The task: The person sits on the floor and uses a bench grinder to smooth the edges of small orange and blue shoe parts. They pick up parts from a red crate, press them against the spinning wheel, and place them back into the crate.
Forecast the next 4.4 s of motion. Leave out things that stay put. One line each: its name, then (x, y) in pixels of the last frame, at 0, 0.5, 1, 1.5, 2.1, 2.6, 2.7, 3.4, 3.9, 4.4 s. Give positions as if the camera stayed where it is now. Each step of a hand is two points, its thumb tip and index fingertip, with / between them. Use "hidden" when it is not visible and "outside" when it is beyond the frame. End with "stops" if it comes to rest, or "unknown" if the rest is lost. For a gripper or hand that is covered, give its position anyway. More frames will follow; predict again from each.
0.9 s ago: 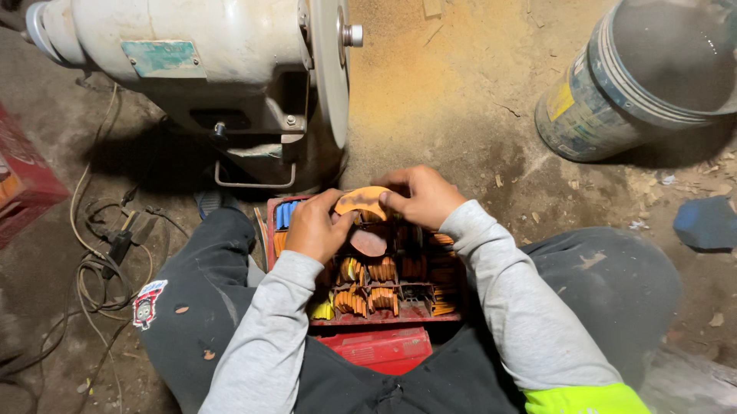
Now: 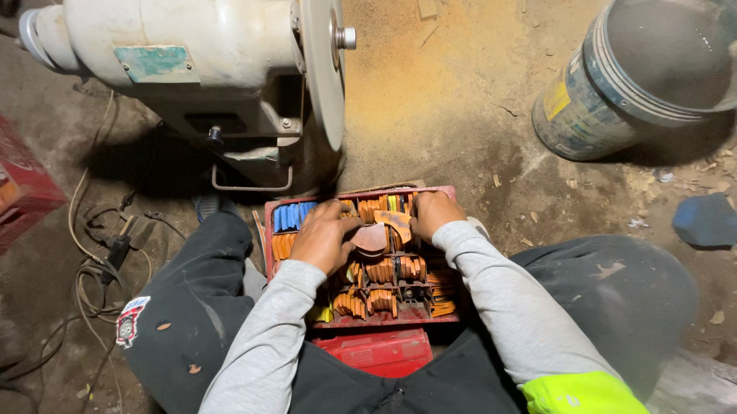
rounded orange-brown flat piece: (368, 237) (360, 209) (364, 179) (341, 140) (339, 154) (350, 161) (343, 149) (340, 152) (349, 181) (345, 148)
left hand: (349, 247)/(359, 221) (358, 225)/(347, 204) (365, 209)/(355, 191) (348, 171)/(347, 170) (346, 186)/(351, 180) (358, 192)/(359, 181) (349, 182)/(351, 178) (344, 181)/(347, 183) (349, 213)/(339, 187) (354, 182)/(354, 172)
right hand: (412, 221)/(418, 213) (396, 192)/(397, 190) (379, 163)/(370, 165) (358, 147)/(345, 127) (355, 163)/(344, 139) (364, 171)/(352, 151) (357, 167)/(345, 141) (348, 168)/(344, 147) (359, 190)/(353, 183) (367, 158)/(350, 136)

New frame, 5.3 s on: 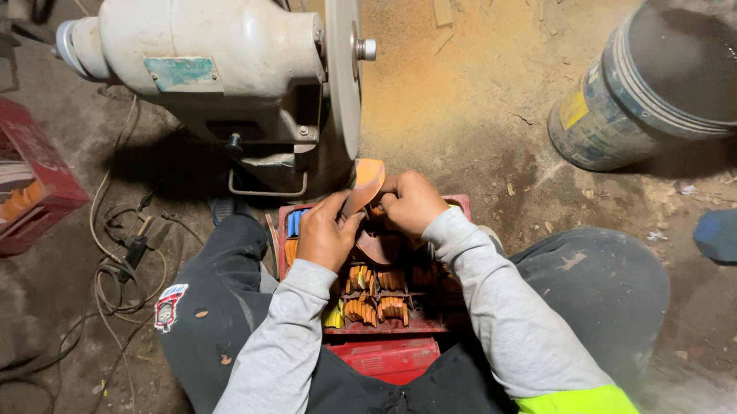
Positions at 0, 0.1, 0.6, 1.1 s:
rounded orange-brown flat piece: (364, 185) (365, 181) (358, 144) (355, 161)
left hand: (360, 216)/(350, 193) (363, 215)/(350, 193) (361, 174)/(363, 176) (358, 192)/(363, 186)
right hand: (387, 197)/(372, 196) (390, 190)/(374, 182) (368, 163)/(362, 125) (363, 179)/(359, 146)

